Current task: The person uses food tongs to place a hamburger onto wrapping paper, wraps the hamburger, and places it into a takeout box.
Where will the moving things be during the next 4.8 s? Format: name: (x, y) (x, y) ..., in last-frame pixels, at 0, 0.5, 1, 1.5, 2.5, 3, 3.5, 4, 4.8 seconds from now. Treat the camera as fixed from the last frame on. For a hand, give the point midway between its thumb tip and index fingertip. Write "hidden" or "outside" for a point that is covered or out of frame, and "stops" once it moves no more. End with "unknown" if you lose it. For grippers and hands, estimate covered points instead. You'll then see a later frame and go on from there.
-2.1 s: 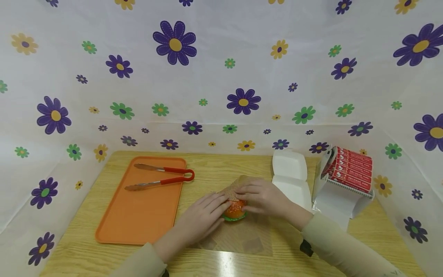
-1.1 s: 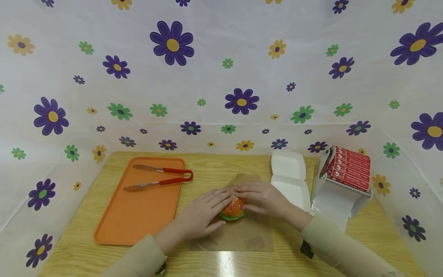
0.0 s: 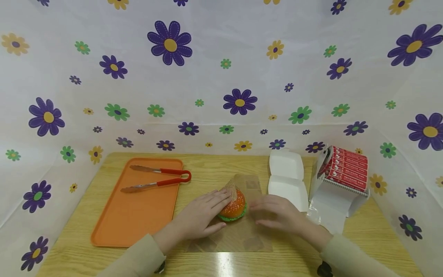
brown printed wrapping paper: (237, 225) (237, 225) (236, 225) (236, 225) (232, 222) (231, 219) (229, 215) stops
right hand: (253, 213) (260, 231) (264, 242) (268, 239) (249, 216) (239, 202) (232, 195) stops

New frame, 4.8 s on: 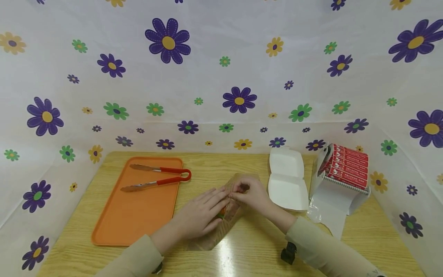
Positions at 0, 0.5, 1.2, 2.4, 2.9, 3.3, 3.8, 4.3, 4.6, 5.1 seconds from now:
right hand: (233, 193) (233, 193) (238, 187) (253, 173) (253, 173) (252, 171) (253, 171) (254, 174) stops

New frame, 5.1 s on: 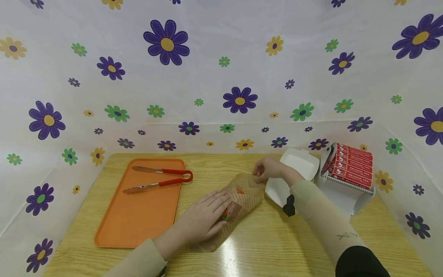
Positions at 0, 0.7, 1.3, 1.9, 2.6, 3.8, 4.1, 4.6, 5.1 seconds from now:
right hand: (255, 177) (255, 175) (251, 172) (243, 177) (245, 178) (242, 183) (239, 190) (237, 196) (237, 197)

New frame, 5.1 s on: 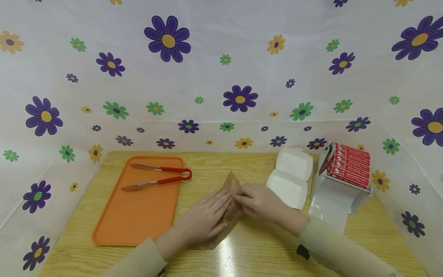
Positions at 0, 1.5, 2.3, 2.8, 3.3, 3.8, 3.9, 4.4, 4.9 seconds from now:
brown printed wrapping paper: (232, 209) (232, 208) (232, 209) (231, 210) (231, 210) (230, 211) (230, 212) (225, 214) (223, 215)
left hand: (231, 209) (234, 208) (234, 208) (233, 210) (232, 209) (226, 208) (223, 208) (209, 217) (201, 239)
right hand: (236, 196) (251, 191) (253, 193) (239, 197) stops

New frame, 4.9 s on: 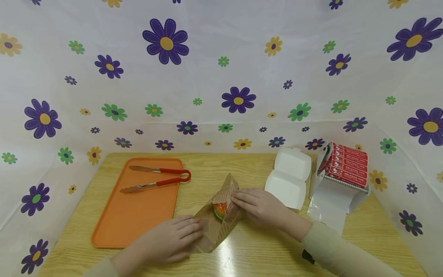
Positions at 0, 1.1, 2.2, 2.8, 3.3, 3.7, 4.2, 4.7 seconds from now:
left hand: (200, 240) (193, 243) (196, 234) (203, 227) (209, 221) (216, 215) (221, 206) (226, 199)

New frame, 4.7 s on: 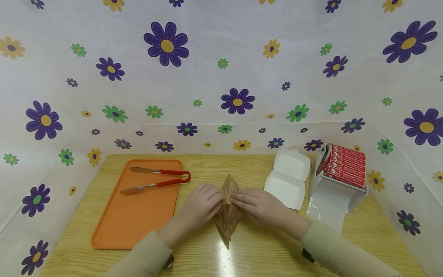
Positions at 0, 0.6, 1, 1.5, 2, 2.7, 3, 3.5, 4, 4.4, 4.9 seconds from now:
left hand: (226, 199) (230, 197) (230, 197) (231, 194) (231, 195) (230, 198) (229, 199) (231, 203) (231, 205) stops

